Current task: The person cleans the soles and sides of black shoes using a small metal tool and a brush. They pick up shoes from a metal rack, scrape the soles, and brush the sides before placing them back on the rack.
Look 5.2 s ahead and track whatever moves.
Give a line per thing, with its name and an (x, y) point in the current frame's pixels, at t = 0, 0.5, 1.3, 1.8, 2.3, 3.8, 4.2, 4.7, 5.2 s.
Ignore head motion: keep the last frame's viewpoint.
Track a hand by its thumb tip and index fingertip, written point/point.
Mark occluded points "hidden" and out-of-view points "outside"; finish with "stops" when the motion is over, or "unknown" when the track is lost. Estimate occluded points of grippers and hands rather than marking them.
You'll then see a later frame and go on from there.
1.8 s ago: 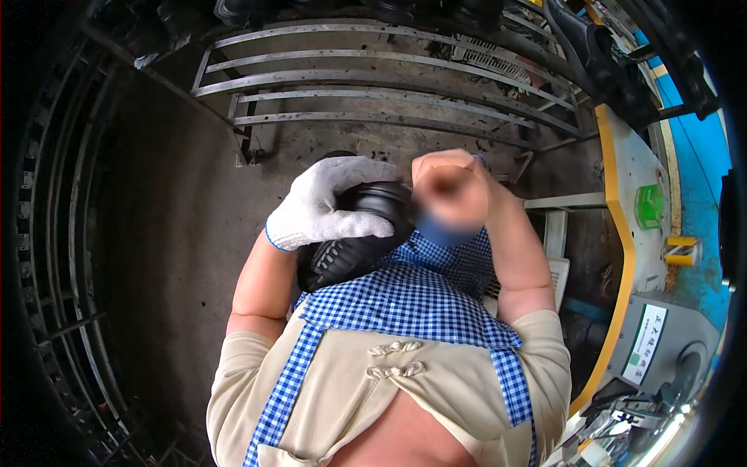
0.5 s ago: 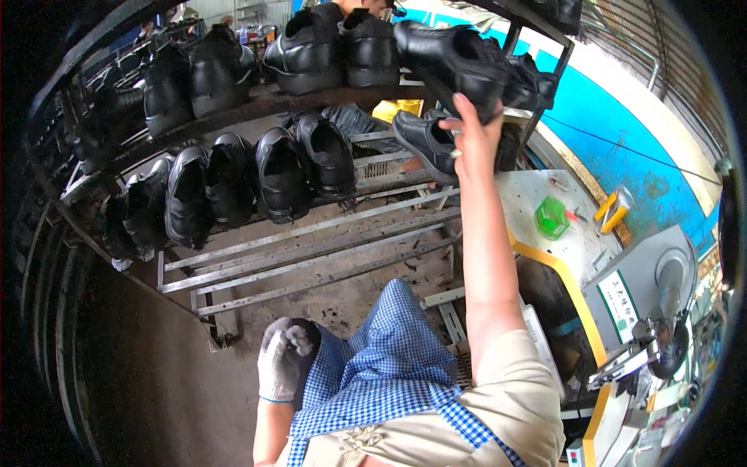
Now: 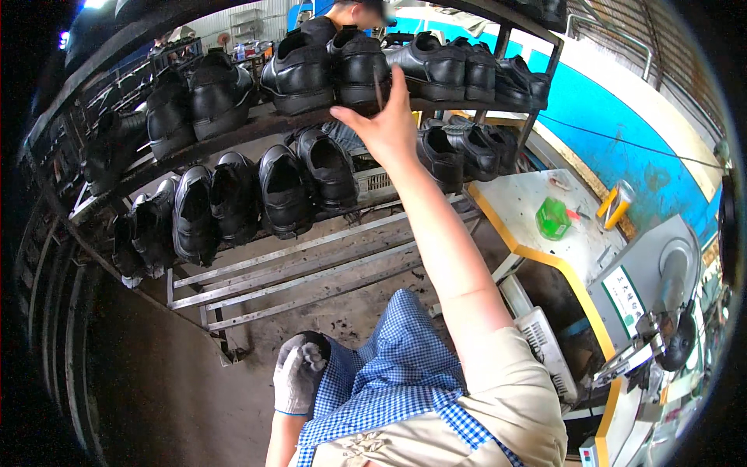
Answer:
black leather shoe: (430, 67) (427, 62) (368, 302) (358, 293) (350, 301) (352, 312) (349, 298) (346, 300) (363, 342)
small metal scraping tool: (379, 91) (410, 178) (451, 329) (385, 330) hidden (355, 329) (352, 342) (371, 342) (405, 262)
left hand: (296, 351)/(300, 340) (306, 345)/(310, 334) (373, 336)/(353, 296) (378, 346)/(332, 306) (364, 348)/(327, 301) (367, 356)/(333, 311) (370, 353)/(329, 315) (370, 352)/(326, 315) (345, 367)/(352, 321)
right hand: (337, 113)/(402, 69) (438, 75)/(461, 56) (410, 344)/(413, 333) (370, 325)/(371, 318) (371, 350)/(374, 331) (365, 334)/(359, 320) (364, 334)/(362, 328) (363, 340)/(366, 332) (386, 290)/(386, 248)

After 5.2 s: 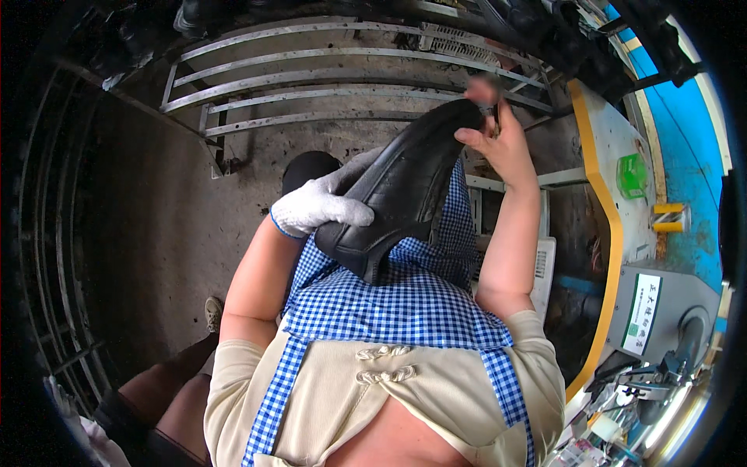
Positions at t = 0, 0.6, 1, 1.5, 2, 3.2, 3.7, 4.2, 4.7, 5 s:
black leather shoe: (399, 187) (368, 148) (345, 152) (316, 163) (311, 171) (304, 175) (297, 182) (324, 171) (401, 158) (384, 86)
small metal scraping tool: (495, 111) (496, 145) (488, 163) (434, 163) (360, 166) (360, 178) (343, 212) (472, 151) (486, 143) (525, 109)
left hand: (372, 219)/(392, 154) (339, 209)/(315, 169) (306, 186)/(310, 189) (302, 172)/(311, 163) (330, 204)/(330, 186) (340, 204)/(341, 193) (347, 218)/(352, 199) (302, 184)/(316, 170) (357, 220)/(353, 204) (328, 160)/(353, 127)
right hand: (458, 131)/(474, 83) (451, 144)/(460, 127) (435, 157)/(447, 138) (426, 155)/(424, 119) (407, 184)/(361, 163) (379, 177)/(356, 153) (373, 175)/(354, 161) (437, 178)/(435, 135) (424, 147)/(451, 106) (400, 219)/(425, 137)

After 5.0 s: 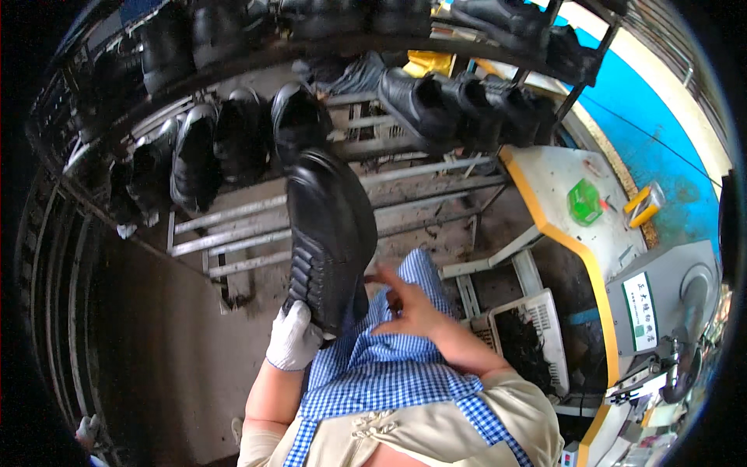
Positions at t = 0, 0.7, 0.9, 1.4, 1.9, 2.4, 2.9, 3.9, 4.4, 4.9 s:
black leather shoe: (329, 239) (468, 17) (470, 7) (474, 14) (474, 14) hidden hidden hidden hidden hidden
black leather shoe: (403, 16) (403, 16) (403, 16) outside (503, 170) (325, 294) (309, 287) (293, 301) (305, 299) (297, 289)
small metal scraping tool: (444, 213) (496, 106) (487, 80) (419, 19) (619, 274) (389, 267) (377, 289) (341, 328) (390, 230) (377, 267)
left hand: (304, 300)/(320, 270) (370, 320)/(376, 293) (355, 324)/(359, 303) (333, 320)/(340, 306) (320, 314)/(318, 290) (337, 306)/(338, 279) (360, 319)/(348, 290) (342, 309)/(336, 291) (339, 319)/(324, 294) (355, 362)/(349, 337)
right hand: (376, 329)/(380, 260) (519, 64)/(465, 65) (502, 43)/(472, 45) (365, 36)/(442, 3) (600, 274)/(604, 195) (360, 315)/(346, 258) (359, 286)/(357, 277) (351, 295)/(350, 290) (361, 240)/(362, 241) (371, 286)/(356, 292)

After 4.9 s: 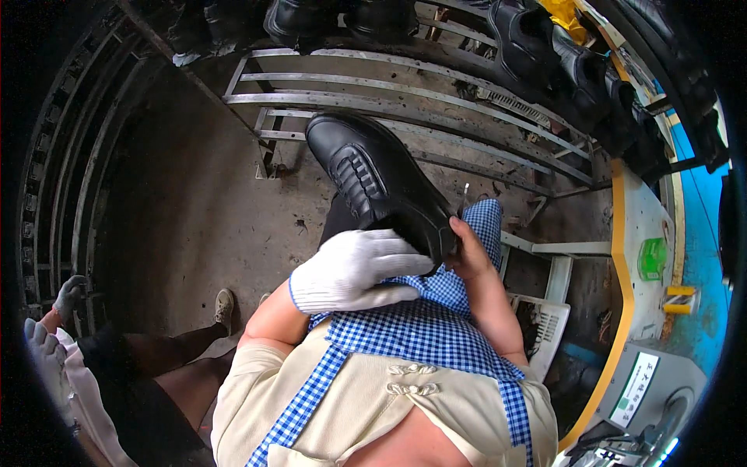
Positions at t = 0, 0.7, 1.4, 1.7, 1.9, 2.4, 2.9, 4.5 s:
black leather shoe: (379, 187) (361, 204) (374, 256) (375, 264) (376, 263) (344, 208) (389, 197) outside
small metal scraping tool: (463, 201) (456, 219) (435, 274) (418, 273) hidden hidden hidden (668, 112)
left hand: (415, 300)/(420, 269) (298, 181)/(296, 145) (412, 257)/(401, 204) (414, 265)/(405, 216) (413, 264)/(406, 215) (290, 154)/(291, 132) (301, 144)/(297, 118) (390, 224)/(397, 202)
right hand: (450, 218)/(427, 216) (436, 231)/(431, 223) (450, 241)/(441, 232) (440, 243)/(445, 237) (443, 239)/(450, 232) (435, 254)/(445, 238) (448, 275)/(467, 216) (656, 71)/(643, 54)

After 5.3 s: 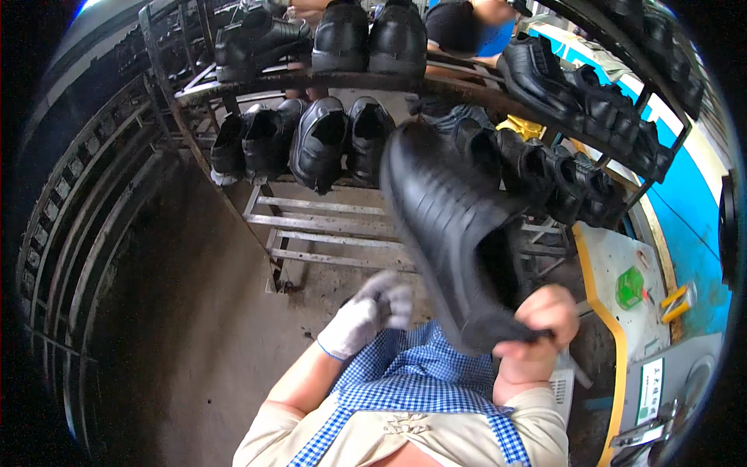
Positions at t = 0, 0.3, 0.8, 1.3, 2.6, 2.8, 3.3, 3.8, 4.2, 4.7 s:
black leather shoe: (458, 239) (379, 291) (388, 325) (385, 346) (390, 344) (402, 342) (397, 348) (387, 361) (385, 374) (379, 379)
small metal scraping tool: hidden hidden (460, 301) (420, 344) hidden hidden hidden hidden hidden hidden
green plastic container: (629, 287) (629, 287) (629, 287) (629, 287) (629, 287) (634, 293) (631, 286) (619, 260) (572, 261) (587, 261)
left hand: (373, 300)/(397, 278) (350, 264)/(344, 242) (394, 317)/(387, 271) (410, 339)/(412, 299) (401, 337)/(403, 301) (414, 329)/(414, 296) (415, 331)/(416, 299) (393, 344)/(392, 315) (404, 351)/(408, 330) (399, 347)/(399, 327)
right hand: (484, 348)/(524, 322) (435, 372)/(431, 359) (426, 293)/(420, 283) (444, 321)/(446, 312) (612, 287)/(627, 280) (630, 305)/(644, 296) (630, 289)/(638, 284) (619, 271)/(625, 269) (573, 282)/(580, 275) (588, 287)/(598, 277)

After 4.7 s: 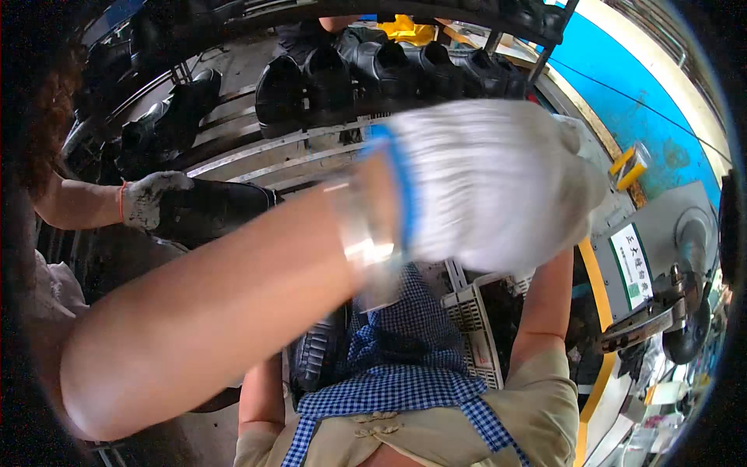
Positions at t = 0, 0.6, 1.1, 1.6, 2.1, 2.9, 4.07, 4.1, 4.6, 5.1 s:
black leather shoe: (317, 348) (298, 336) (301, 338) (311, 342) (308, 358) (290, 237) hidden hidden hidden hidden
black lace-up shoe with rough sole edge: (216, 210) (216, 210) (216, 210) (216, 210) (216, 210) (216, 210) (272, 290) (288, 290) (356, 320) (351, 311)
small metal scraping tool: hidden hidden hidden (365, 297) (340, 341) hidden (393, 228) (401, 221) (397, 268) (585, 172)
green plastic container: (500, 142) (520, 138) (536, 133) stops
left hand: (317, 309)/(314, 286) (285, 319)/(280, 292) (294, 320)/(285, 282) (312, 325)/(304, 283) (326, 342)/(319, 300) (131, 320)/(140, 253) (302, 297)/(280, 262) (320, 297)/(293, 262) (359, 289)/(354, 255) (319, 269)/(313, 247)
right hand: (511, 170)/(520, 155) (524, 153)/(531, 145) (542, 141)/(550, 134) (354, 291)/(340, 287) (357, 316)/(352, 303) (370, 326)/(379, 250) (359, 247)/(350, 227) (365, 238)/(358, 224) (361, 296)/(360, 267) (560, 152)/(576, 154)

